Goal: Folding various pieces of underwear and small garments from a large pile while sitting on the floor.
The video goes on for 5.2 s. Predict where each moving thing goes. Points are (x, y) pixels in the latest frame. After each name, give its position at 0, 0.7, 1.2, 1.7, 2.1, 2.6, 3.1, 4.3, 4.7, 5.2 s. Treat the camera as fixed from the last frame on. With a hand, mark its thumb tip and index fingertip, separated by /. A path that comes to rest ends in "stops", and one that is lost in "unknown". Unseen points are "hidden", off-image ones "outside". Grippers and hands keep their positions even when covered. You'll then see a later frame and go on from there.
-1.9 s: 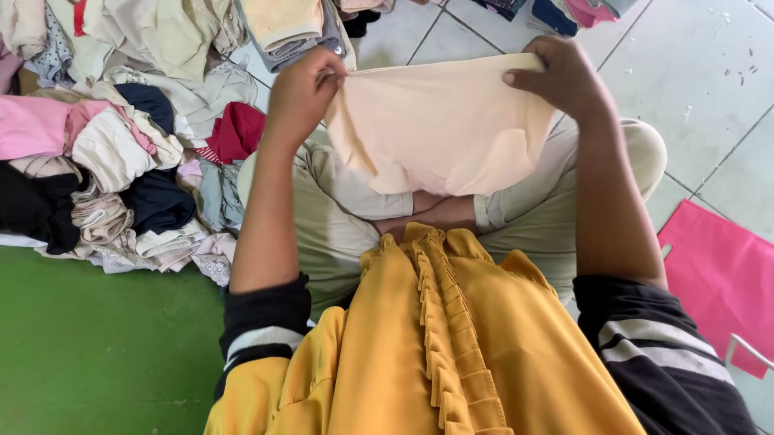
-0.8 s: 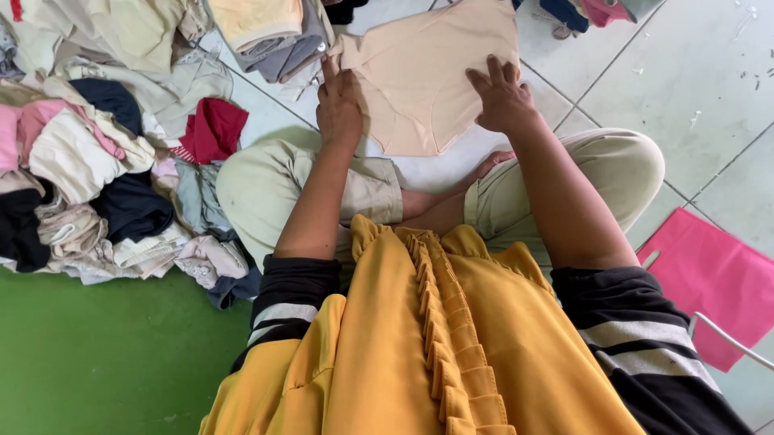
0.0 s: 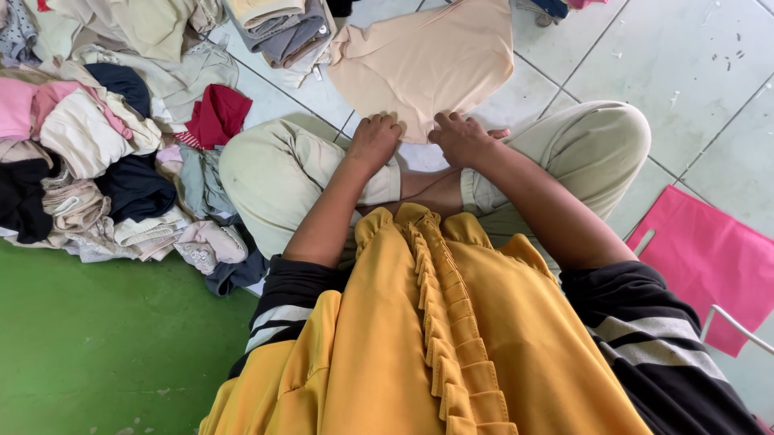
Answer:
peach seamless underwear: (423, 66) (427, 87) (420, 64) (422, 63) (421, 83) (420, 82) (429, 88) (424, 89) (420, 88) (426, 83)
left hand: (399, 137)/(393, 136) (407, 155)/(405, 156) (387, 84)/(389, 58) (354, 82)/(353, 61) (332, 76)/(331, 74) (390, 74)/(388, 68) (422, 138)/(422, 130) (361, 97)/(345, 57) (362, 101)/(353, 74) (387, 106)/(391, 76)
right hand: (447, 156)/(433, 139) (452, 160)/(452, 159) (455, 74)/(431, 66) (441, 118)/(420, 90) (436, 114)/(435, 108) (437, 88)/(434, 58) (452, 135)/(445, 130) (439, 120)/(435, 118) (435, 109)/(433, 108) (498, 69)/(515, 45)

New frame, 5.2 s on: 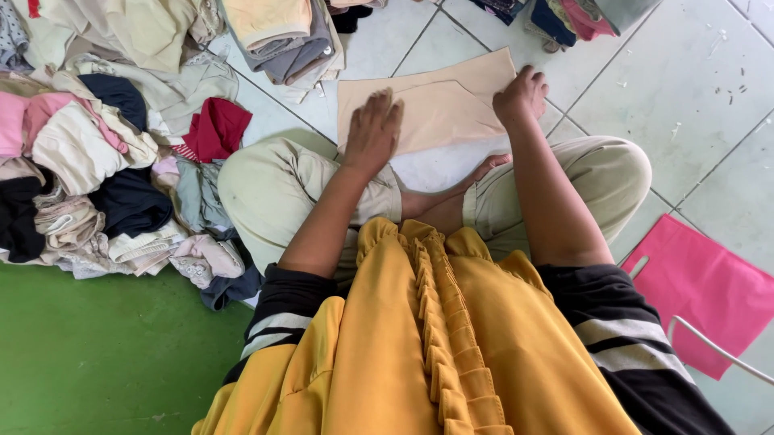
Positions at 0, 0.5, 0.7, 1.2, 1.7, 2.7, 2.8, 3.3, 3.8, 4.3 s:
peach seamless underwear: (433, 109) (425, 110) (415, 113) (393, 112) (403, 113) (420, 117) (420, 119) (403, 151) (394, 203) hidden
left hand: (393, 130)/(398, 101) (356, 130)/(337, 108) (347, 132)/(332, 123) (349, 127)/(344, 125) (365, 120)/(359, 114) (410, 127)/(394, 121) (413, 127)/(402, 128) (400, 157)/(390, 149) (373, 192)/(380, 170) (193, 112)/(196, 105)
right hand: (507, 98)/(525, 73) (505, 100)/(509, 93) (494, 103)/(486, 85) (401, 142)/(389, 133) (415, 152)/(422, 126) (438, 135)/(452, 115) (436, 138)/(450, 119) (424, 139)/(435, 115) (369, 180)/(364, 184) (225, 49)/outside

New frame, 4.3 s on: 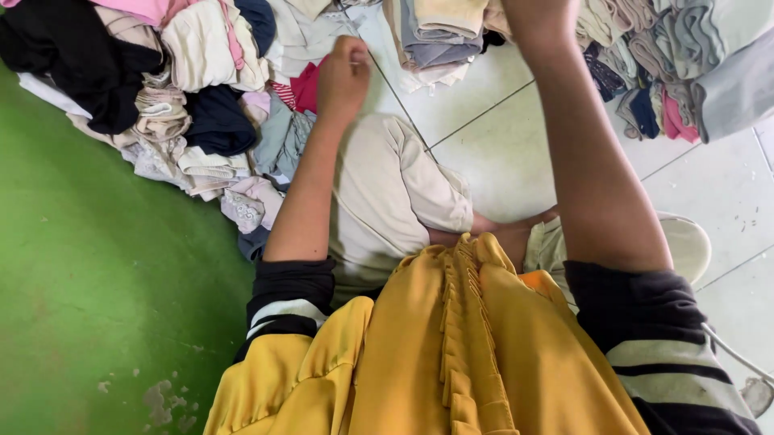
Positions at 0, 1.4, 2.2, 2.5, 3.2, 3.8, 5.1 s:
crimson red underwear: (307, 87) (483, 100) (518, 194) (519, 140) (510, 123) (506, 158) (509, 154)
left hand: (358, 60)/(366, 55) (430, 111)/(443, 94) (485, 181)/(492, 167) (495, 97)/(478, 79) (479, 163)/(483, 161) (490, 191)/(486, 190) (467, 135)/(476, 111)
right hand: (457, 18)/outside (593, 100)/(584, 83) (627, 214)/(628, 206) (611, 137)/(620, 130) (516, 181)/(516, 173) (526, 195)/(518, 194) (564, 153)/(562, 146)

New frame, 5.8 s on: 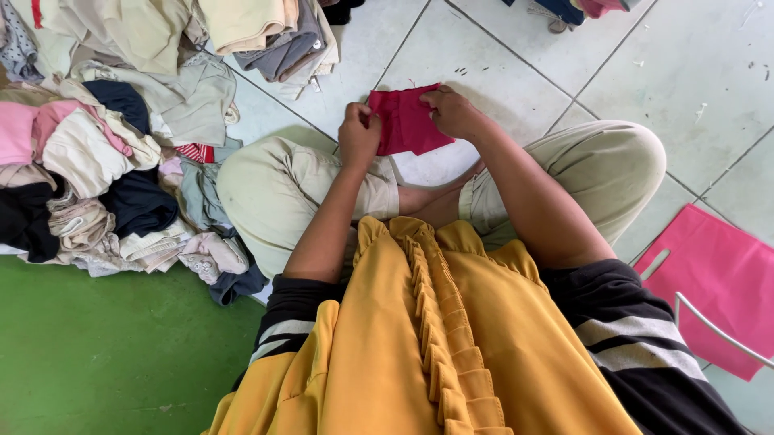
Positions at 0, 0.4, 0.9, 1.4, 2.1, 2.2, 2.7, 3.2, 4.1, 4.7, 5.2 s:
crimson red underwear: (408, 120) (425, 110) (425, 120) (405, 148) (241, 38) (232, 39) (235, 30) stops
gray-green lace underwear: (202, 193) (202, 193) (202, 193) (202, 193) (202, 193) (202, 193) (197, 183) (159, 190) (334, 136) (362, 125) (382, 144)
left hand: (374, 117)/(368, 114) (441, 143)/(443, 122) (432, 171)/(440, 136) (406, 141)/(412, 140) (216, 167)/(197, 160) (185, 189)/(166, 180) (191, 218)/(181, 213) (65, 217)/(67, 215) (289, 172)/(293, 153) (269, 147)/(269, 140) (242, 169)/(236, 162)
right hand: (434, 114)/(421, 101) (439, 90)/(431, 88) (448, 116)/(447, 99) (422, 145)/(405, 134) (288, 47)/(264, 26) (274, 46)/(250, 28) (213, 188)/(208, 188) (188, 201)/(177, 188) (314, 136)/(346, 156) (456, 101)/(443, 84) (507, 156)/(509, 139)

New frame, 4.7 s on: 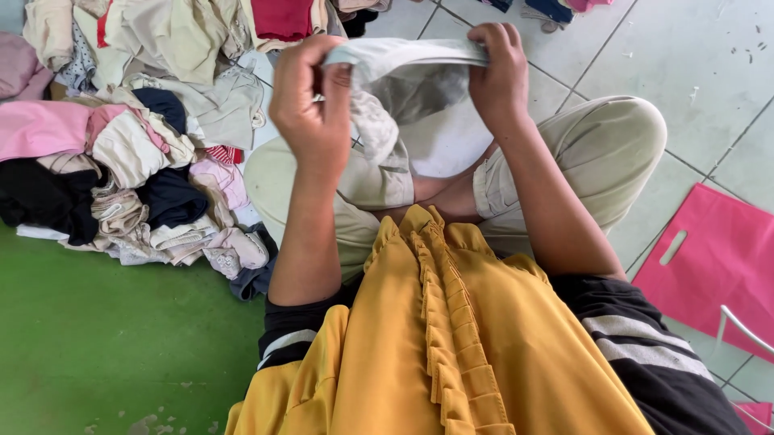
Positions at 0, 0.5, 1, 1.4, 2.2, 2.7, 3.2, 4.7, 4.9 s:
gray-green lace underwear: (399, 82) (413, 109) (443, 82) (450, 81) (451, 79) (447, 78) (448, 88) (405, 87) (403, 86)
left hand: (338, 52)/(337, 45) (294, 119)/(291, 109) (347, 42)/(337, 19) (428, 160)/(433, 133) (433, 166)/(427, 152) (429, 147)/(421, 148) (429, 139)/(423, 140) (369, 121)/(357, 102) (367, 118)/(351, 103)
right hand: (483, 58)/(472, 38) (532, 109)/(533, 92) (551, 11)/outside (454, 166)/(454, 157) (459, 154)/(457, 151) (453, 168)/(452, 143) (482, 133)/(470, 124) (443, 77)/(444, 58) (410, 99)/(412, 76)

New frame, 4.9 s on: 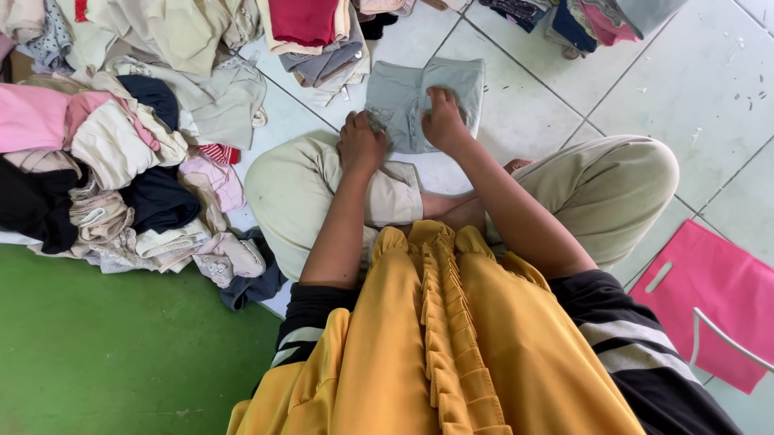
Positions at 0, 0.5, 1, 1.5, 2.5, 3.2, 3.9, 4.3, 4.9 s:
gray-green lace underwear: (421, 104) (426, 112) (454, 105) (455, 117) (392, 136) (244, 36) (197, 39) (197, 39) hidden
light pink underwear: (33, 118) (33, 118) (33, 118) (33, 118) (33, 118) (36, 122) (39, 125) (50, 117) (243, 60)
left hand: (379, 132)/(363, 114) (381, 134)/(367, 123) (463, 135)/(460, 111) (468, 168)/(464, 146) (377, 113)/(395, 112) (248, 134)/(244, 108) outside outside (72, 112)/(68, 157)
right hand: (426, 117)/(430, 93) (429, 167)/(426, 127) (445, 133)/(441, 129) (466, 134)/(481, 113) (403, 159)/(399, 117) (267, 71)/(288, 32) (78, 178)/(30, 157) outside (279, 45)/(281, 35)

